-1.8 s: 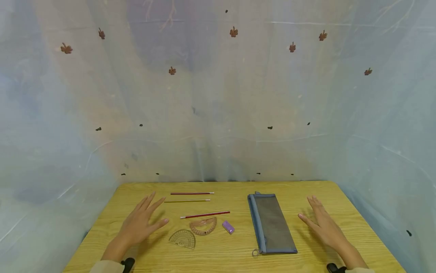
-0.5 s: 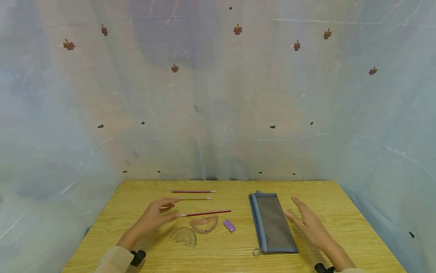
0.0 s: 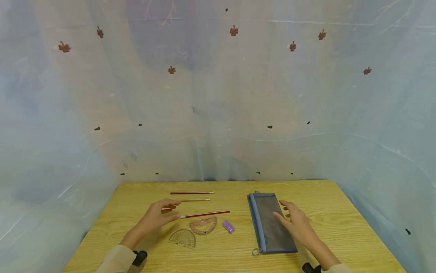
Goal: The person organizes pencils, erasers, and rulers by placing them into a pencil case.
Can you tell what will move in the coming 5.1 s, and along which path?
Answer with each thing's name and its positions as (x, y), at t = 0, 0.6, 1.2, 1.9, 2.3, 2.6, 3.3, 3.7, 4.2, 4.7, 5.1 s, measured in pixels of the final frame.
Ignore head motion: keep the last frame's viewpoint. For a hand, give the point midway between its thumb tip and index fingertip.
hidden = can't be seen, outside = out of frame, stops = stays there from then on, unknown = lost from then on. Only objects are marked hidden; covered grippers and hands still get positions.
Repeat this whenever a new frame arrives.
left hand: (177, 210) (179, 212) (181, 212) (183, 215) (184, 217) (184, 218) (183, 217) (183, 216) (183, 213) stops
right hand: (274, 207) (263, 210) (255, 213) (252, 216) (251, 216) (251, 217) stops

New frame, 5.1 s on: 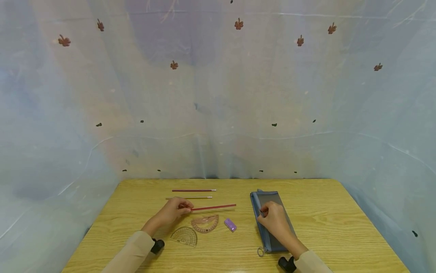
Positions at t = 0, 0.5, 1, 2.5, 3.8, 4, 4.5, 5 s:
red pencil: (211, 207) (215, 208) (221, 208) (232, 209) (241, 210) (242, 210) (247, 211) (250, 210)
left hand: (188, 210) (193, 211) (197, 212) (214, 216) (225, 218) (226, 219) (230, 220) (234, 221)

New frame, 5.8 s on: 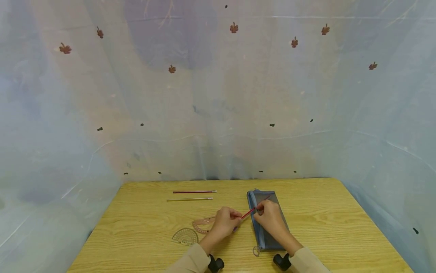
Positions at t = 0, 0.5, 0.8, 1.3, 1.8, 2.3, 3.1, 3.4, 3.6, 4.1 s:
left hand: (240, 220) (242, 218) (243, 218) (245, 219) (247, 220) (250, 220) (255, 223) (256, 224) (255, 223) (252, 219)

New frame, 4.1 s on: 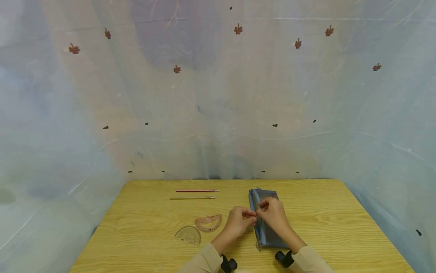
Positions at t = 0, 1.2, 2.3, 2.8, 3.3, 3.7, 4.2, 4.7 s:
left hand: (254, 219) (231, 205) (201, 201) (191, 199) (181, 198) (175, 197) (171, 197) (171, 196)

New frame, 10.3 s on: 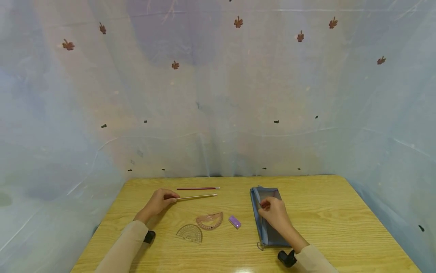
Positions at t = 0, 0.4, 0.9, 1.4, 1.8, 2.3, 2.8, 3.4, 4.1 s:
yellow pencil: (195, 197) (196, 198) (199, 198) (206, 201) (210, 201) (215, 202) (221, 201) (227, 202) (230, 202)
left hand: (174, 199) (176, 200) (178, 201) (184, 204) (188, 205) (193, 204) (199, 205) (204, 206) (209, 207)

